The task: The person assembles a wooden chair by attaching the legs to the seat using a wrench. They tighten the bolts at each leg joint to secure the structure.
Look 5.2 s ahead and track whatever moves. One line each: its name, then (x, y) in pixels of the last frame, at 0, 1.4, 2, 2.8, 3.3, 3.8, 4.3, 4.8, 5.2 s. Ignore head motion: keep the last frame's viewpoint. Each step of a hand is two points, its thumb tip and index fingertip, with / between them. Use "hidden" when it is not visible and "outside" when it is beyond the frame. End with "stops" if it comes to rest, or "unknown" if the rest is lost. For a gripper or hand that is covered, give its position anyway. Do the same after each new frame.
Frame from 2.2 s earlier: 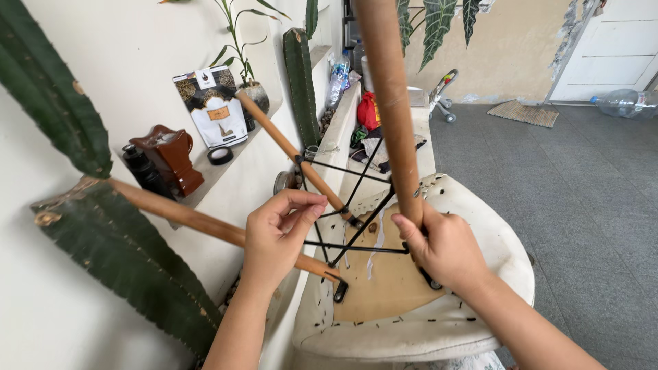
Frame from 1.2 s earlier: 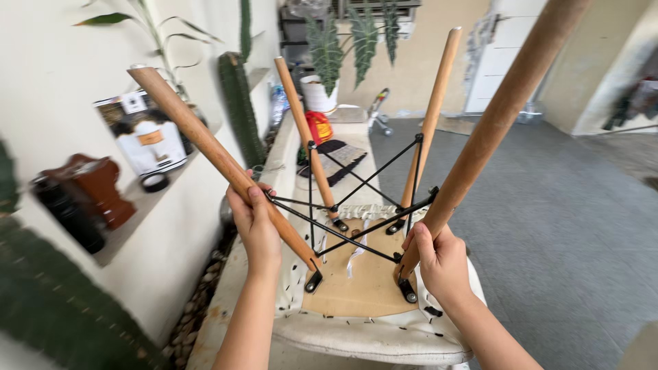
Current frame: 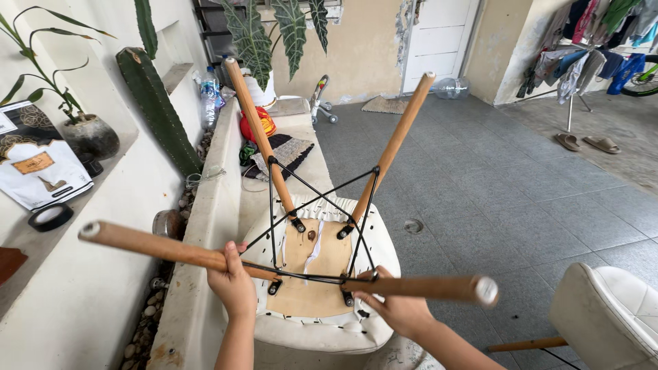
white padded chair with wooden legs: (314, 257) (310, 265) (310, 261) (318, 274) stops
left hand: (230, 244)/(237, 249) (229, 305)/(243, 308) (240, 301)/(251, 306) (260, 358)/(252, 352) (302, 274)/(309, 276) (289, 252)/(294, 252) stops
right hand: (354, 294)/(364, 277) (245, 299)/(252, 305) (252, 297)/(257, 300) (280, 312)/(271, 305) (316, 262)/(309, 261) (329, 275)/(317, 269) stops

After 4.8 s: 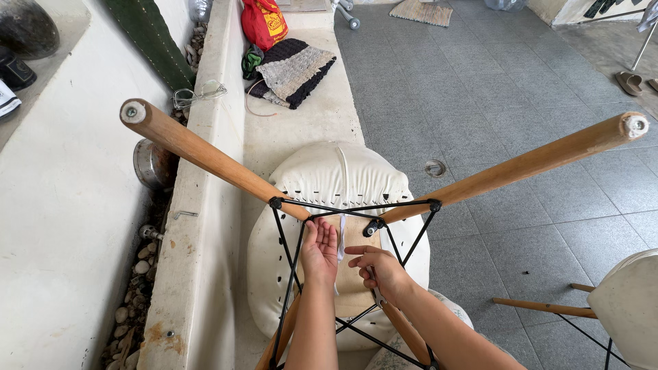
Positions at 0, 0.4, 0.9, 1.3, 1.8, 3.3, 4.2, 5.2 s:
white padded chair with wooden legs: (342, 247) (342, 247) (342, 247) (335, 247) (334, 248) (326, 247) (331, 242) (353, 257)
left hand: (309, 223)/(320, 219) (310, 224)/(315, 222) (317, 250)/(318, 245) (252, 186)/(259, 165) (254, 187)/(266, 172) (268, 205)/(263, 184) (284, 212)/(270, 191) (341, 223)/(318, 214)
right hand: (363, 263)/(348, 252) (362, 264)/(348, 252) (322, 227)/(317, 232) (274, 192)/(267, 218) (278, 194)/(273, 216) (284, 208)/(283, 221) (292, 208)/(279, 192) (393, 229)/(391, 226)

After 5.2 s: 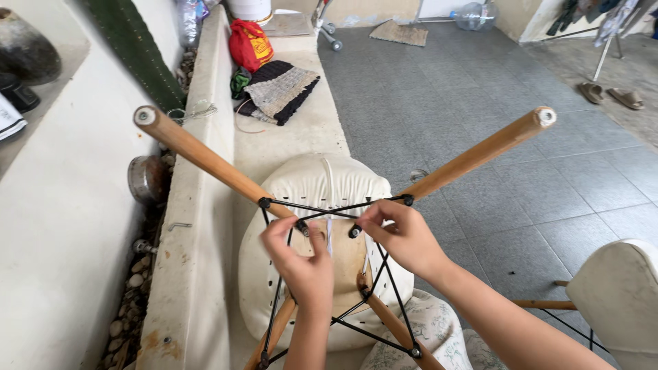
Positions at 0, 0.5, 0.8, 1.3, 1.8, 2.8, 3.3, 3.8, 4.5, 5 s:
white padded chair with wooden legs: (329, 252) (345, 245) (348, 240) (345, 241) (339, 245) (329, 251) stops
small L-shaped hex key: (180, 224) (180, 224) (180, 224) (180, 224) (180, 224) (180, 224) (180, 224) (180, 224) (215, 218) (253, 212)
left hand: (317, 222)/(296, 215) (415, 206)/(404, 203) (416, 205)/(408, 206) (418, 203)/(407, 205) (411, 204)/(403, 211) (354, 262)/(349, 253) (357, 236)/(354, 235) (328, 255)/(322, 253) (192, 237)/(192, 230) (236, 218)/(240, 210)
right hand: (365, 226)/(364, 224) (433, 202)/(430, 174) (429, 192)/(423, 178) (430, 193)/(424, 179) (428, 195)/(421, 176) (404, 244)/(400, 241) (416, 265)/(401, 251) (407, 261)/(407, 252) (365, 268)/(357, 262) (332, 247)/(318, 239)

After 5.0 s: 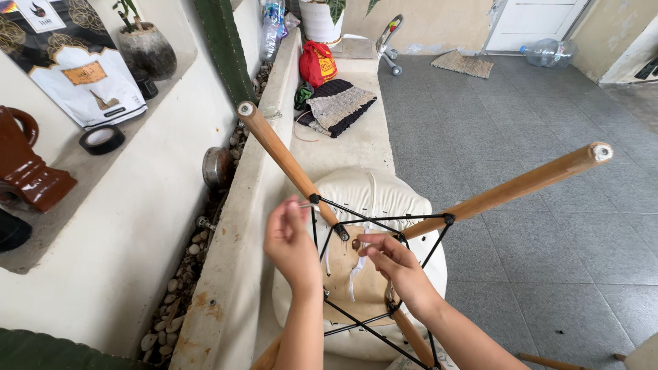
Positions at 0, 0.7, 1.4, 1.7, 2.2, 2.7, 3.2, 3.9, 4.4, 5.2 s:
silver open-ended wrench: (390, 291) (373, 256) (223, 250) (222, 254) (219, 268) stops
small L-shaped hex key: (306, 206) (370, 250) (383, 264) (404, 269) (428, 267) (429, 245) (425, 255) (405, 245) (401, 249) (406, 247)
left hand: (292, 207)/(296, 201) (372, 264)/(372, 276) (224, 265)/(216, 258) (225, 262)/(209, 259) (401, 265)/(401, 260) (390, 249)/(389, 248) (390, 247)/(388, 247) (395, 243)/(391, 247) (393, 248)/(393, 248) (396, 250)/(393, 251)
right hand: (371, 250)/(359, 241) (386, 233)/(378, 242) (390, 270)/(381, 268) (416, 279)/(412, 271) (439, 273)/(439, 272) (424, 249)/(423, 245) (423, 255)/(418, 254) (404, 245)/(407, 249) (412, 242)/(412, 247) (412, 246)/(409, 249)

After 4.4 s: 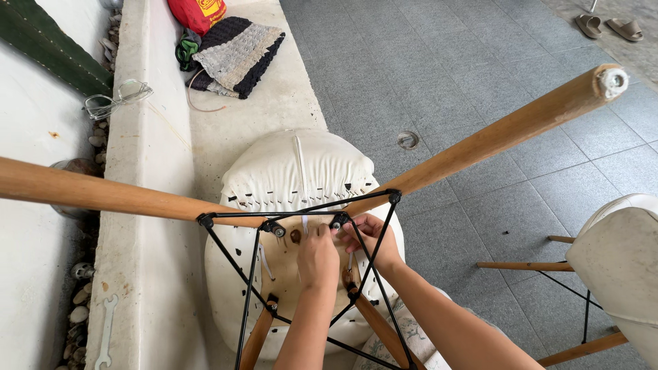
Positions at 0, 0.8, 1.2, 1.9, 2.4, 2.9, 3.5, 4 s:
small L-shaped hex key: (336, 235) (342, 232) (340, 232) (340, 230) (340, 230) (341, 232) (321, 249) (299, 267)
left hand: (328, 236)/(328, 235) (333, 235)/(329, 237) (334, 237)/(329, 238) (336, 233)/(329, 244) (337, 230)/(329, 241) (334, 233)/(320, 229) (330, 245)/(340, 257) (295, 257)/(309, 258)
right hand: (348, 225)/(349, 229) (348, 229)/(346, 233) (347, 230)/(346, 232) (348, 230)/(346, 235) (350, 229)/(347, 231) (348, 236)/(346, 238) (365, 233)/(361, 232) (304, 281)/(299, 269)

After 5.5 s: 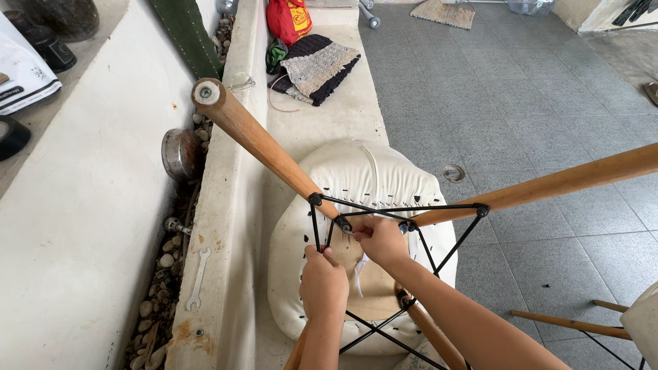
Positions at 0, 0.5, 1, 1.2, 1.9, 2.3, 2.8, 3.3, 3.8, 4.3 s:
right hand: (357, 235)/(355, 229) (359, 238)/(356, 231) (357, 235)/(356, 230) (358, 233)/(355, 228) (355, 237)/(354, 233) (351, 239)/(353, 239) (352, 239)/(354, 251) (350, 244)/(348, 247) (348, 253)/(348, 257) (366, 237)/(362, 224)

